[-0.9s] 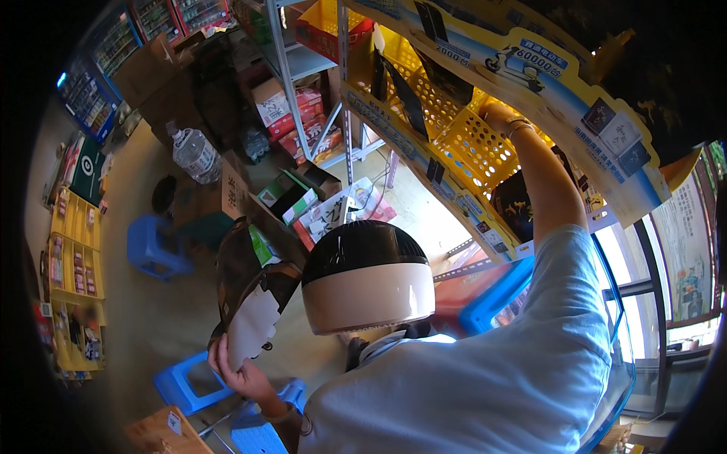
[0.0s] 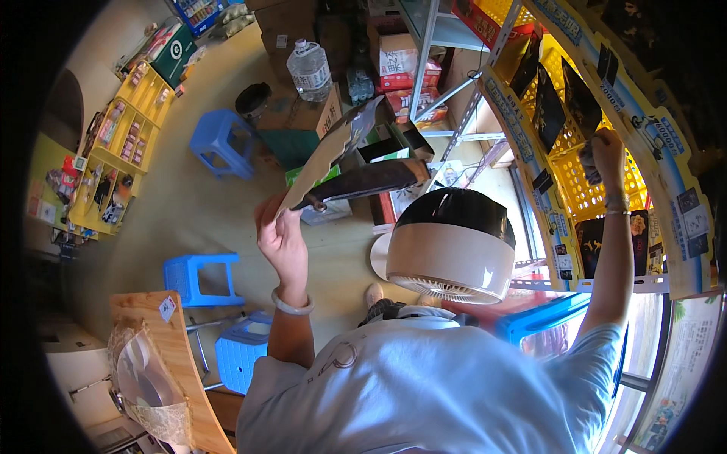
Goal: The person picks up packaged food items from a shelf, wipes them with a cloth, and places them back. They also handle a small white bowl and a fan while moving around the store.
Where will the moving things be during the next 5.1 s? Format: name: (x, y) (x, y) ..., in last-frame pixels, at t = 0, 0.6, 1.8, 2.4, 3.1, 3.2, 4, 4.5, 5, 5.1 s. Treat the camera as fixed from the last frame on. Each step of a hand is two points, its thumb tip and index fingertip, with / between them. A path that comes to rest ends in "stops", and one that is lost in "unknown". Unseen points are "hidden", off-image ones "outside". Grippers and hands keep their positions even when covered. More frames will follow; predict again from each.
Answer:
dark snack pouch with gold lettering and yellow-blue header card: (346, 165) (439, 142) (362, 160) (346, 173) (394, 140) (420, 143) (529, 357) (513, 356) stops
gray patterned wiping cloth: (591, 162) (465, 166) (592, 200) (596, 194) (536, 265) (532, 286) (515, 408) (517, 389) (518, 369) (521, 378)
black snack pouch with gold lettering: (608, 244) (608, 244) (615, 169) (617, 165) (617, 165) (617, 165) hidden hidden hidden hidden
left hand: (292, 206)/(286, 194) (379, 170)/(386, 154) (300, 195)/(316, 194) (291, 208)/(306, 204) (294, 170)/(310, 167) (308, 171)/(327, 168) (521, 337)/(522, 342) (501, 336)/(504, 336) (498, 341)/(501, 345) (500, 341)/(502, 345)
right hand: (593, 137)/(588, 136) (481, 176)/(480, 158) (620, 185)/(613, 185) (613, 179)/(624, 186) (563, 229)/(564, 198) (555, 259)/(561, 217) (543, 394)/(543, 390) (506, 347)/(516, 337) (515, 375)/(524, 370) (519, 383)/(527, 380)

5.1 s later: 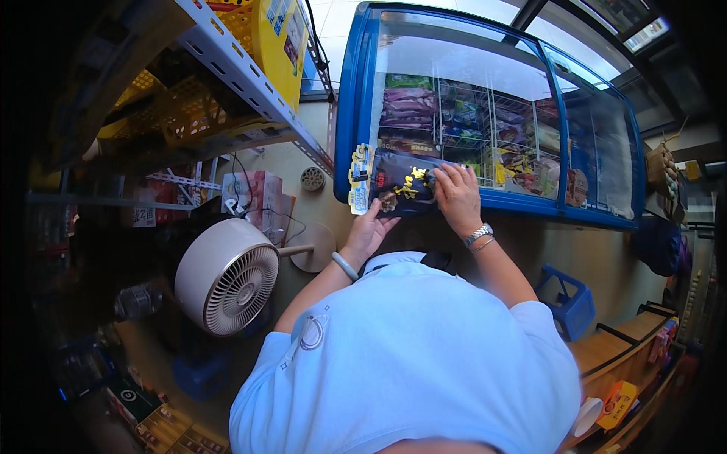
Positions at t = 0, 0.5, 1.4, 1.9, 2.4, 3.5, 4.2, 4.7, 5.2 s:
dark snack pouch with gold lettering and yellow-blue header card: (407, 183) (416, 168) (390, 146) (374, 146) (377, 146) (371, 152) (384, 142) (384, 144) (364, 146)
gray patterned wiping cloth: (432, 179) (385, 165) (455, 189) (441, 191) (440, 203) (494, 182) (387, 172) (344, 150) (358, 191)
left hand: (375, 198)/(385, 193) (378, 187)/(385, 174) (336, 168)/(348, 161) (355, 167)/(369, 158) (352, 165)/(369, 159) (364, 168)/(379, 157) (359, 158)/(400, 154) (343, 173)/(378, 152) (315, 169)/(368, 164)
right hand: (439, 183)/(439, 171) (386, 176)/(385, 158) (448, 174)/(450, 162) (428, 177)/(445, 162) (427, 187)/(434, 181) (490, 171)/(493, 162) (393, 201)/(386, 175) (371, 191)/(354, 169) (385, 221)/(361, 210)

